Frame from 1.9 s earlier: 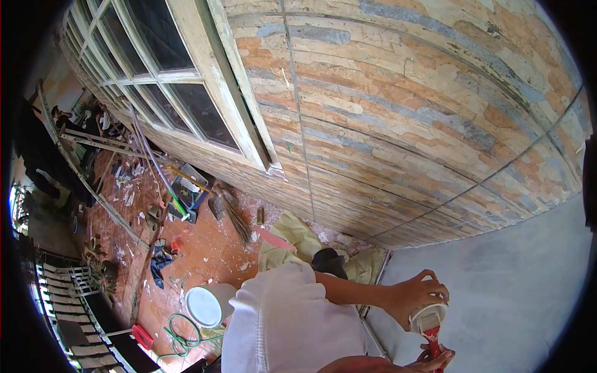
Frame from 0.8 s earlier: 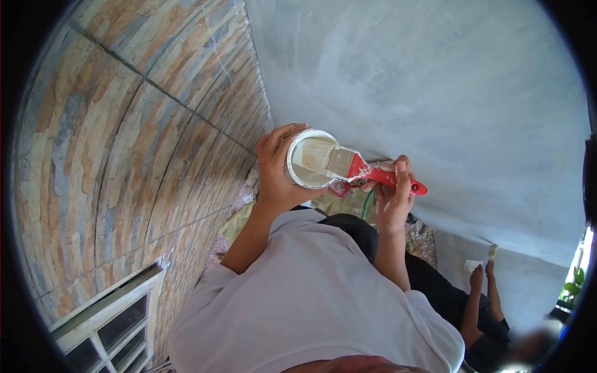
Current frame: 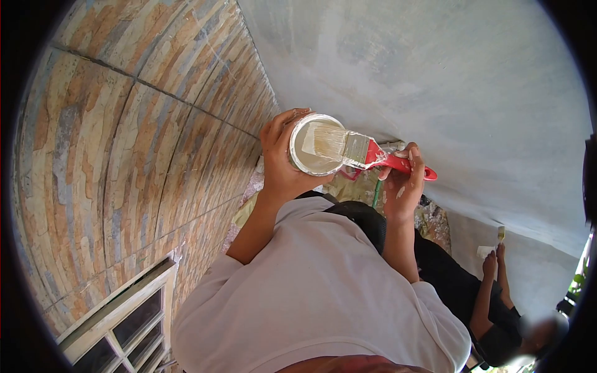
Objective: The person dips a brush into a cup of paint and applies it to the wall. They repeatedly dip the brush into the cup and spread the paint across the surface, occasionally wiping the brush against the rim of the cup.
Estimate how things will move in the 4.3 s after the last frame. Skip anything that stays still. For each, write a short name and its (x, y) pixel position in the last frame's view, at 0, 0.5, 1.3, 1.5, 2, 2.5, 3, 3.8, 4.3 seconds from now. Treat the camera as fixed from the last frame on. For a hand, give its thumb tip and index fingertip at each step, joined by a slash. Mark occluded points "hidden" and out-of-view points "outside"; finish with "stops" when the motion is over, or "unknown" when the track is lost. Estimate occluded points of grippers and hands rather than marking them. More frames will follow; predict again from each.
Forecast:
white plastic paint cup: (317, 145) (284, 135) (245, 135) (246, 123) (238, 115) (234, 110) (234, 101) (234, 92) (229, 83)
red-handled paintbrush: (373, 155) (400, 85) (359, 21) (366, 27) (365, 40) (327, 83) (361, 92) (350, 112) (392, 114)
left hand: (331, 166)/(315, 120) (305, 154)/(276, 115) (267, 152)/(227, 112) (266, 142)/(229, 97) (259, 137)/(232, 88) (251, 135)/(231, 82) (249, 132)/(239, 72) (242, 117)/(237, 62) (239, 106)/(230, 54)
right hand: (418, 150)/(402, 149) (440, 99)/(425, 99) (362, 42)/(365, 41) (363, 56)/(365, 53) (362, 65)/(366, 58) (327, 102)/(327, 98) (373, 106)/(366, 113) (364, 121)/(355, 119) (400, 140)/(391, 125)

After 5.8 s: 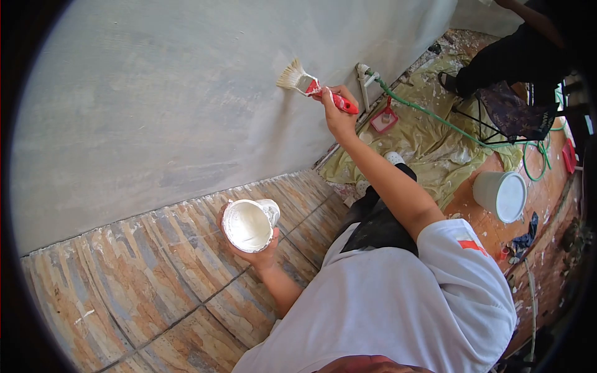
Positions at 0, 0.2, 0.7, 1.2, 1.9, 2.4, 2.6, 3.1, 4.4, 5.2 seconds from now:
white plastic paint cup: (250, 224) (253, 220) (248, 228) (244, 225) (257, 204) (272, 212) (273, 214) (268, 219) (254, 220) (254, 231)
red-handled paintbrush: (314, 90) (317, 71) (316, 97) (268, 42) (294, 149) (274, 229) (276, 231) (289, 205) (303, 126) (277, 142)
left hand: (276, 229)/(227, 209) (281, 227)/(230, 202) (276, 231)/(225, 212) (271, 228)/(222, 209) (282, 206)/(232, 194) (299, 213)/(250, 199) (301, 217)/(250, 201) (295, 221)/(246, 207) (278, 217)/(235, 213) (278, 229)/(232, 223)
right hand: (324, 87)/(323, 92) (329, 70)/(328, 78) (322, 96)/(324, 100) (287, 41)/(292, 51) (316, 139)/(323, 142) (286, 232)/(278, 231) (284, 237)/(278, 233) (296, 182)/(306, 187) (310, 118)/(319, 125) (294, 148)/(291, 150)

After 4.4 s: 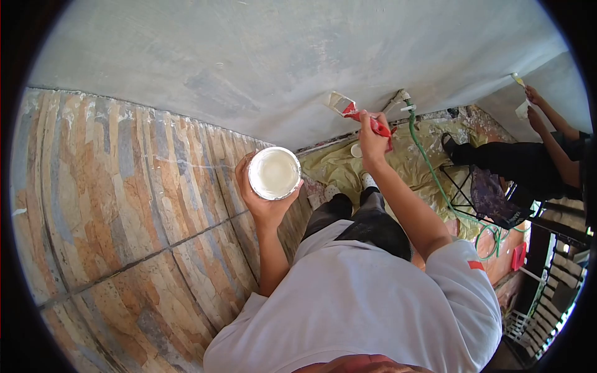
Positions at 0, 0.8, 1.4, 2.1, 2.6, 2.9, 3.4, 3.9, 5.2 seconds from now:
white plastic paint cup: (274, 173) (266, 185) (272, 217) (295, 242) (284, 238) (277, 241) (272, 246) (268, 243) (272, 220)
red-handled paintbrush: (353, 112) (344, 113) (333, 112) (342, 111) (318, 127) (320, 99) (312, 129) (310, 121) (378, 86)
left hand: (299, 181)/(260, 157) (291, 193)/(248, 165) (297, 216)/(252, 202) (319, 238)/(274, 231) (310, 235)/(259, 225) (305, 238)/(255, 229) (299, 244)/(251, 234) (296, 244)/(247, 231) (298, 232)/(245, 202)
right hand: (364, 110)/(366, 120) (354, 126)/(357, 127) (345, 122)/(337, 122) (353, 121)/(351, 124) (328, 134)/(324, 136) (328, 116)/(330, 121) (321, 133)/(316, 134) (321, 131)/(318, 133) (387, 92)/(386, 102)

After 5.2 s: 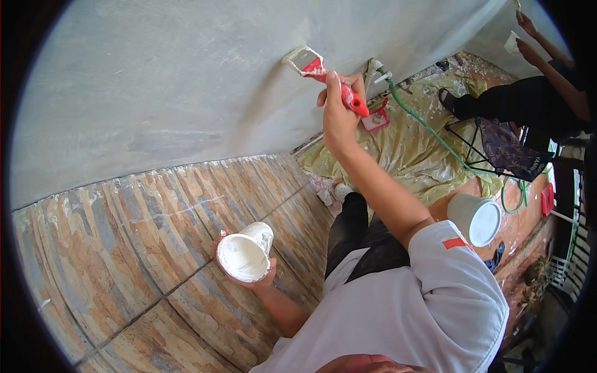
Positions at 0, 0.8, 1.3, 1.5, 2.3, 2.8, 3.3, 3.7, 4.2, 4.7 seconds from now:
white plastic paint cup: (245, 254) (243, 244) (245, 205) (261, 204) (284, 171) (316, 183) (320, 192) (326, 197) (351, 164) (345, 144)
red-handled paintbrush: (318, 72) (332, 57) (419, 165) (440, 167) (448, 121) (489, 200) (488, 198) (485, 200) (486, 175) (489, 168)
left hand: (273, 260)/(217, 242) (272, 253)/(211, 225) (285, 217)/(222, 180) (302, 225)/(233, 168) (333, 233)/(270, 85) (363, 250)/(294, 79) (375, 237)/(287, 83) (378, 246)/(294, 89) (329, 257)/(253, 101) (378, 209)/(278, 112)
right hand: (331, 75)/(335, 86) (357, 63)/(360, 77) (458, 170)/(452, 180) (482, 178)/(465, 185) (383, 133)/(365, 93) (411, 210)/(408, 203) (408, 238)/(397, 227) (404, 230)/(398, 218) (410, 178)/(419, 180) (404, 159)/(414, 163)

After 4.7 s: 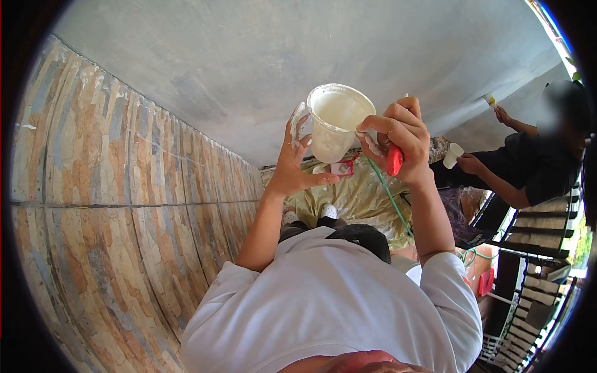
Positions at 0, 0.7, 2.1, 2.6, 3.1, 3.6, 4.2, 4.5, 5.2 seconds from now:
white plastic paint cup: (338, 117) (327, 131) (327, 136) (327, 127) (317, 142) (307, 156) (319, 168) (323, 166) (326, 139)
red-handled paintbrush: (397, 145) (387, 153) (380, 148) (377, 139) (365, 146) (376, 142) (378, 147) (371, 149) (351, 154)
left hand: (335, 180)/(299, 107) (336, 177)/(299, 106) (328, 165)/(279, 74) (293, 132)/(295, 141) (295, 143)/(296, 153) (292, 159)/(289, 160) (309, 172)/(307, 168) (311, 171)/(313, 168) (319, 151)/(319, 148)
right hand: (359, 137)/(362, 127) (351, 164)/(349, 143) (346, 165)/(346, 155) (348, 157)/(344, 143) (340, 164)/(333, 153) (360, 142)/(367, 137) (391, 116)/(388, 132) (365, 143)/(370, 144) (345, 162)/(346, 149)

